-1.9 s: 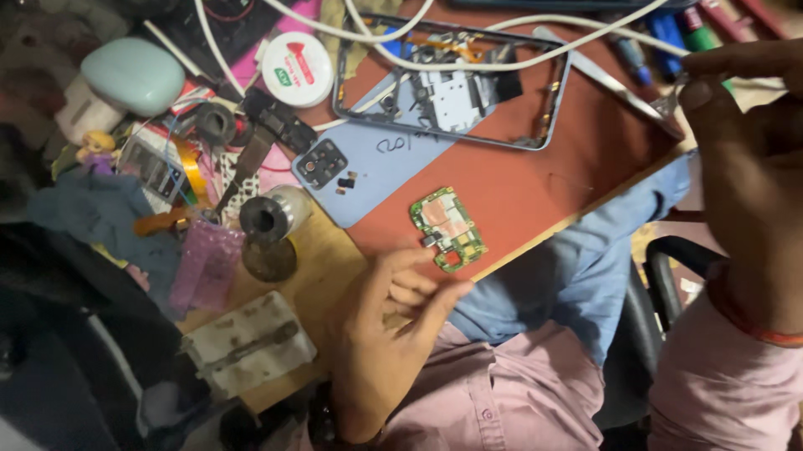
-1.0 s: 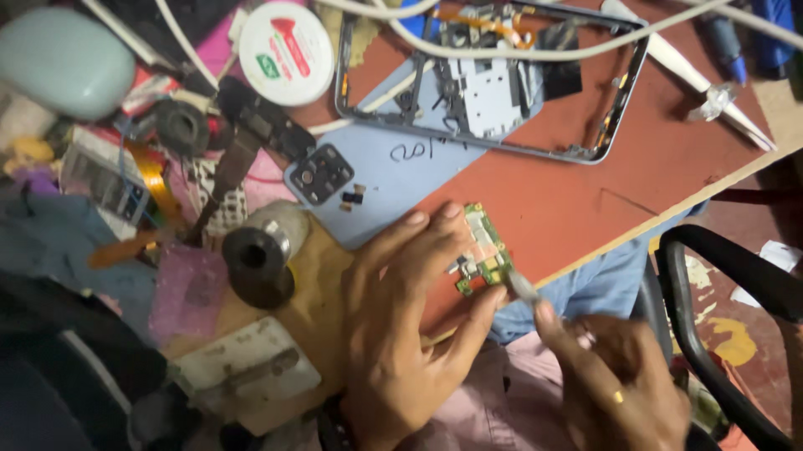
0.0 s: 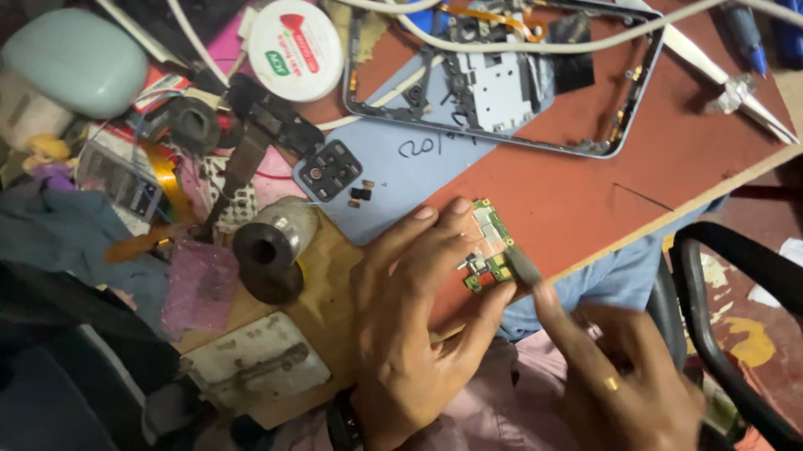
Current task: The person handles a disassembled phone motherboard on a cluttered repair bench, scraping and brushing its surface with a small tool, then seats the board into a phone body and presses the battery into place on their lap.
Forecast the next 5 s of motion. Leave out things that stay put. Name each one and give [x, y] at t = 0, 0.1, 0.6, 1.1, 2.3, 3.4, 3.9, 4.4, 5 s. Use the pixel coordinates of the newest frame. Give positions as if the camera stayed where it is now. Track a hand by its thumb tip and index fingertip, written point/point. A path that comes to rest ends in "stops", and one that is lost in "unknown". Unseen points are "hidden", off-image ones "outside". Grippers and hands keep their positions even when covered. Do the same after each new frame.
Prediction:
small cleaning toothbrush: [533, 278] [530, 274] [534, 273] [522, 267] [522, 272] [563, 314] [527, 279] [618, 336] [618, 319]
left hand: [502, 279]/[464, 229] [501, 279]/[462, 231] [505, 281]/[466, 233] [501, 280]/[463, 234] [503, 283]/[468, 238] [506, 281]/[465, 240] [505, 283]/[465, 238] [505, 286]/[471, 248] [505, 286]/[473, 263]
right hand: [587, 342]/[552, 302] [587, 350]/[548, 302] [584, 337]/[545, 299] [585, 347]/[546, 313] [589, 353]/[544, 309] [604, 406]/[575, 340] [583, 358]/[544, 302] [604, 379]/[590, 315] [621, 361]/[632, 321]

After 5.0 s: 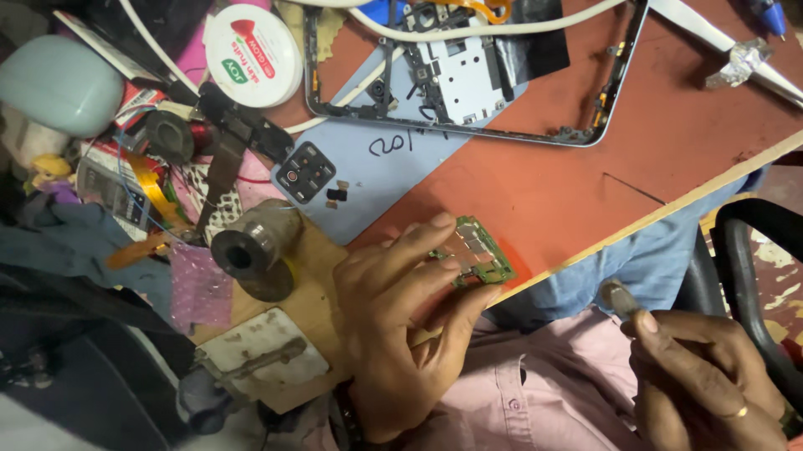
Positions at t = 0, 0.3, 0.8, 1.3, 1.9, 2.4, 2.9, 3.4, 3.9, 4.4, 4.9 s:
small cleaning toothbrush: [632, 312] [623, 310] [504, 250] [555, 300] [629, 299] [618, 284] [619, 290] stops
left hand: [492, 283]/[444, 263] [493, 281]/[443, 258] [492, 278]/[427, 237] [489, 278]/[419, 238] [496, 284]/[440, 262] [497, 283]/[442, 260] [497, 285]/[439, 261] [497, 278]/[438, 255] [495, 283]/[443, 267] stops
right hand: [636, 357]/[646, 316] [626, 345]/[630, 319] [562, 313]/[535, 284] [608, 347]/[585, 307] [635, 340]/[650, 312] [619, 329]/[634, 296] [619, 334]/[633, 300] [624, 332]/[636, 300] [618, 334]/[632, 300] stops

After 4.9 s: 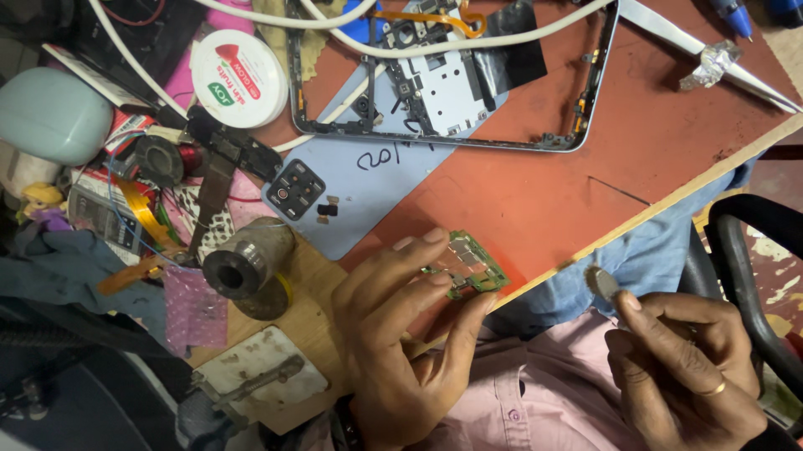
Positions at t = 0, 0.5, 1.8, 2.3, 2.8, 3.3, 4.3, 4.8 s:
green phone motherboard: [465, 266] [462, 262] [465, 267] [471, 294] [478, 333] [567, 282] outside [731, 253]
small cleaning toothbrush: [615, 293] [609, 297] [656, 265] outside outside stops
left hand: [489, 289]/[435, 276] [488, 288]/[429, 266] [486, 291]/[443, 258] [491, 315]/[439, 287] [507, 364]/[440, 330] outside/[379, 404] unknown
right hand: [616, 335]/[630, 303] [613, 340]/[623, 305] [648, 312]/[676, 265] unknown

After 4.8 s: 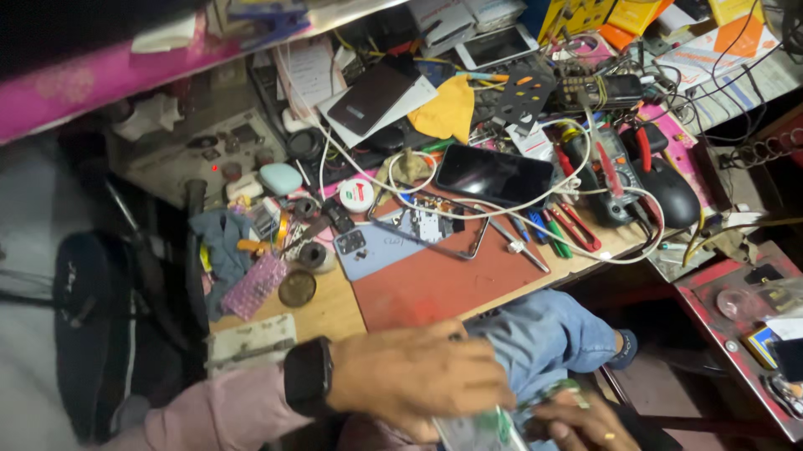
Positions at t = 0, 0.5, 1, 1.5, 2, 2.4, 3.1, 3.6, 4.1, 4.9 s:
green phone motherboard: [565, 398] outside outside outside outside outside outside outside outside outside
phone body with battery: [479, 430] outside outside outside outside outside outside outside outside outside
left hand: [430, 441]/[505, 405] outside outside outside outside outside outside outside outside outside
right hand: [562, 417]/[550, 407] outside outside outside outside outside outside outside outside outside

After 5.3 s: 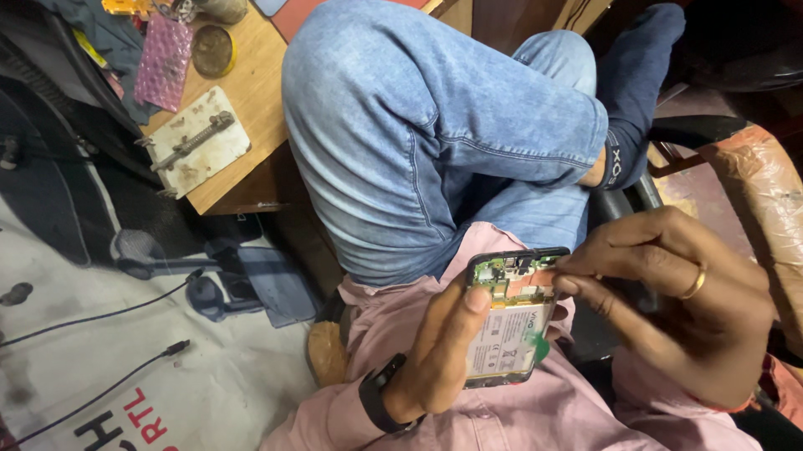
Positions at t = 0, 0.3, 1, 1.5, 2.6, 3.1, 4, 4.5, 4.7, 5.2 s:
green phone motherboard: [516, 279] [511, 277] [508, 274] [498, 277] [515, 282] [509, 284] [502, 283] [507, 291] [504, 289] [498, 279]
phone body with battery: [509, 319] [506, 315] [504, 313] [507, 316] [510, 321] [503, 318] [496, 315] [500, 312] [497, 312] [491, 300]
left hand: [476, 288]/[540, 280] [472, 285]/[532, 270] [475, 290]/[523, 245] [486, 294]/[527, 254] [501, 302]/[533, 288] [486, 303]/[526, 287] [474, 303]/[514, 286] [477, 311]/[521, 277] [474, 307]/[518, 273] [467, 301]/[508, 269]
right hand: [575, 284]/[578, 255] [565, 282]/[571, 251] [555, 278]/[567, 254] [535, 301]/[521, 262] [536, 272]/[534, 207] [547, 324]/[518, 253] [517, 319]/[510, 238] [512, 318]/[511, 235] [511, 314]/[514, 230] [503, 307]/[519, 225]

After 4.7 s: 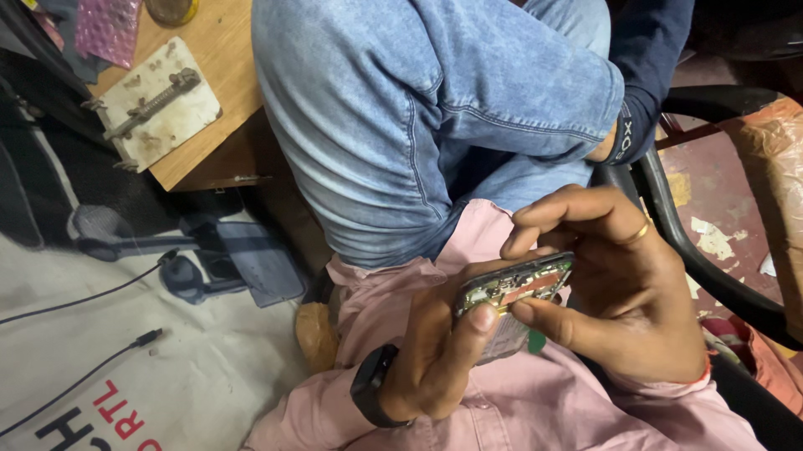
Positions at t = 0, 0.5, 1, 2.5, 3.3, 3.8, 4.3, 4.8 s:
green phone motherboard: [516, 284] [509, 273] [506, 275] [506, 258] [505, 258] [507, 258] stops
left hand: [483, 305]/[530, 266] [475, 300]/[519, 260] [476, 296]/[521, 257] [466, 276]/[512, 267] [458, 283]/[521, 258] [462, 283]/[522, 257] [465, 285]/[519, 268] [472, 286]/[517, 258]
right hand: [522, 311]/[529, 218] [513, 304]/[536, 213] [514, 299]/[543, 196] [494, 305]/[512, 202] [493, 304]/[506, 206] [492, 302]/[506, 215] [493, 300]/[508, 224] [492, 297]/[496, 220]

